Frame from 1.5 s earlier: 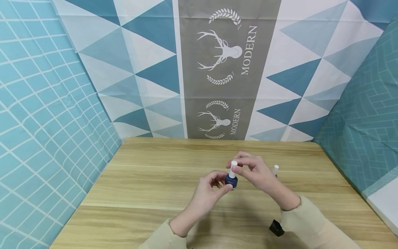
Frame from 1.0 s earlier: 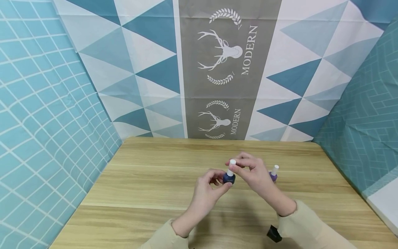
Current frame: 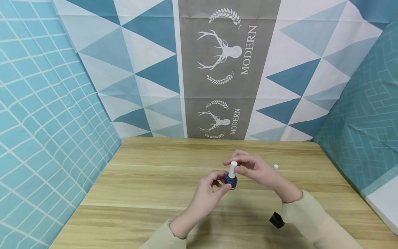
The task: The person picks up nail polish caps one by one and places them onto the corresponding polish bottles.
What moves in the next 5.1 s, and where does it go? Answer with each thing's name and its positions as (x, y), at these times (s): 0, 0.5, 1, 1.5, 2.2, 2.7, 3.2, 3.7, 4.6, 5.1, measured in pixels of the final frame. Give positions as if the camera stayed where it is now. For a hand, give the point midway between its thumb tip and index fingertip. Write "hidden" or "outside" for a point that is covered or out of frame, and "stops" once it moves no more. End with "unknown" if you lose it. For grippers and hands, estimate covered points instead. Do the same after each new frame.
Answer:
dark blue nail polish bottle: (231, 182) (233, 187) (231, 185) (230, 180) (228, 178) (228, 179) (232, 185) (235, 191) (231, 187) (231, 182)
white nail polish cap: (233, 169) (235, 173) (232, 170) (232, 167) (231, 167) (230, 168) (234, 173) (236, 178) (232, 173) (233, 169)
left hand: (228, 182) (231, 186) (229, 184) (228, 181) (227, 180) (225, 180) (230, 186) (232, 190) (229, 186) (229, 183)
right hand: (226, 169) (229, 174) (227, 170) (226, 167) (227, 166) (224, 166) (227, 171) (229, 181) (226, 175) (227, 170)

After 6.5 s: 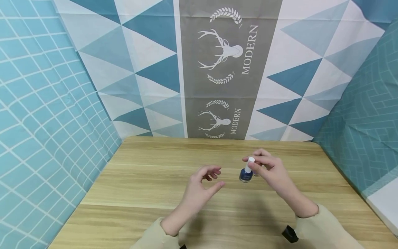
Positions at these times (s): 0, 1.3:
dark blue nail polish bottle: (246, 176) (260, 177)
white nail polish cap: (249, 165) (262, 170)
left hand: (221, 177) (193, 183)
right hand: (243, 163) (258, 168)

